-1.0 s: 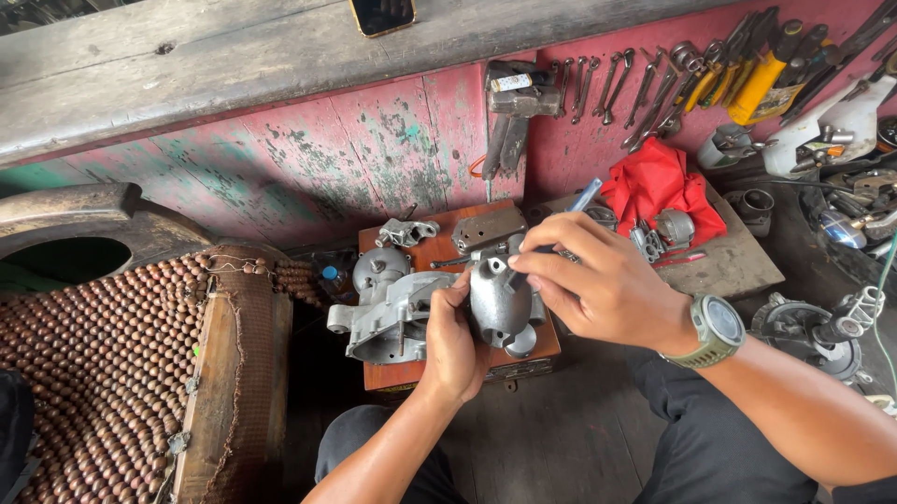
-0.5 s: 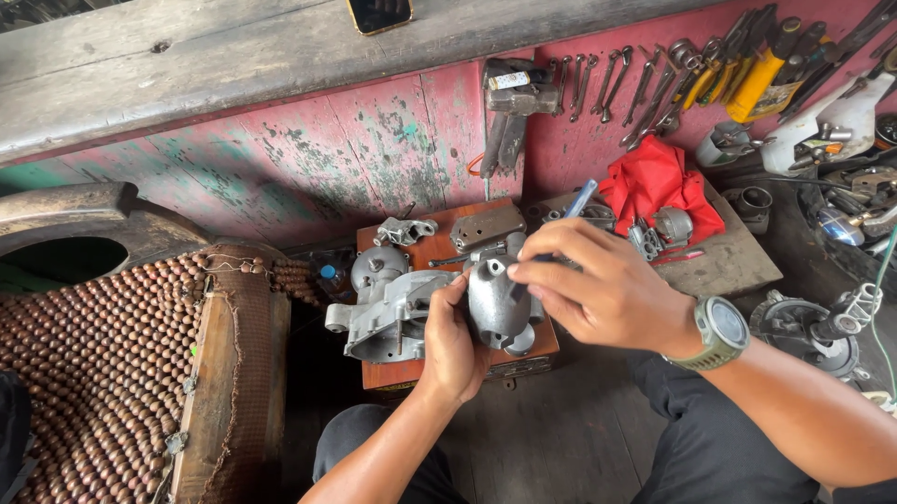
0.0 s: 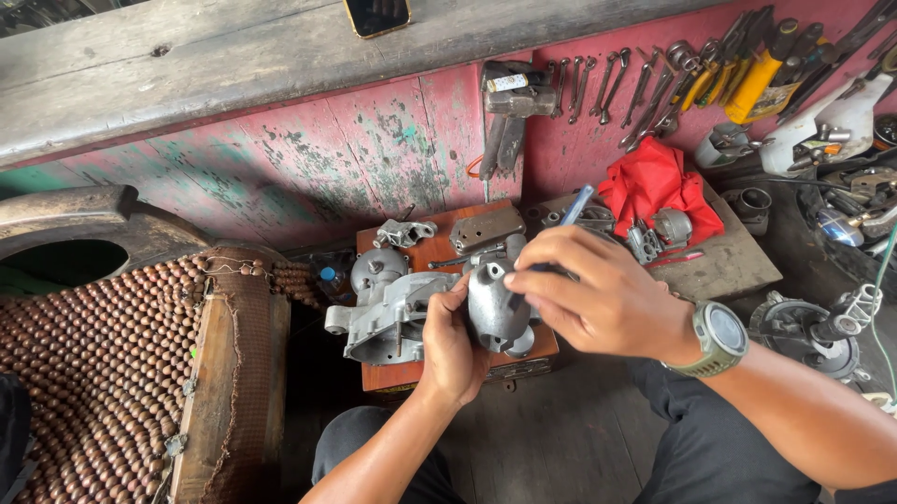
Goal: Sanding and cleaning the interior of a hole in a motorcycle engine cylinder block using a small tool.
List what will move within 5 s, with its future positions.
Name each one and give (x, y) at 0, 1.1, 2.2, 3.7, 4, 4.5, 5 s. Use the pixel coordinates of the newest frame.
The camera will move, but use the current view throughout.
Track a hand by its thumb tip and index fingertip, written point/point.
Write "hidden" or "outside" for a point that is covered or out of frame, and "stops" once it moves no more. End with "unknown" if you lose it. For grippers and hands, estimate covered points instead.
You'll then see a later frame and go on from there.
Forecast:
right hand: (530, 289)/(513, 279) (531, 271)/(517, 262) (526, 305)/(506, 288) (527, 290)/(510, 277) (525, 295)/(509, 282) (525, 298)/(509, 281) (527, 286)/(513, 271)

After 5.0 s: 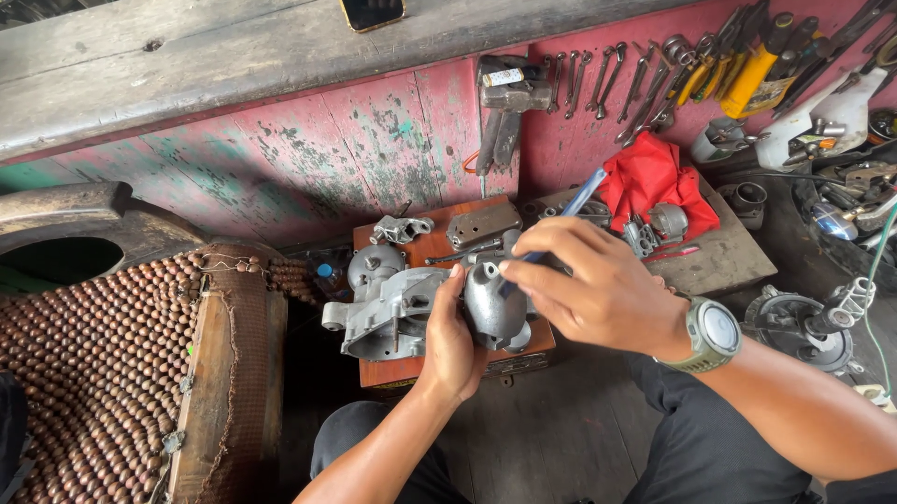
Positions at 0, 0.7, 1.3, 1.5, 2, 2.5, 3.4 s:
left hand: (458, 265)/(495, 267) (456, 266)/(494, 268) (455, 264)/(496, 266) (454, 264)/(493, 270) (453, 266)/(491, 266) (449, 285)/(483, 269) (456, 278)/(494, 276)
right hand: (523, 279)/(509, 265) (526, 271)/(511, 259) (526, 272)/(510, 259) (520, 300)/(503, 287) (529, 267)/(512, 258) (526, 287)/(506, 277) (527, 286)/(510, 276)

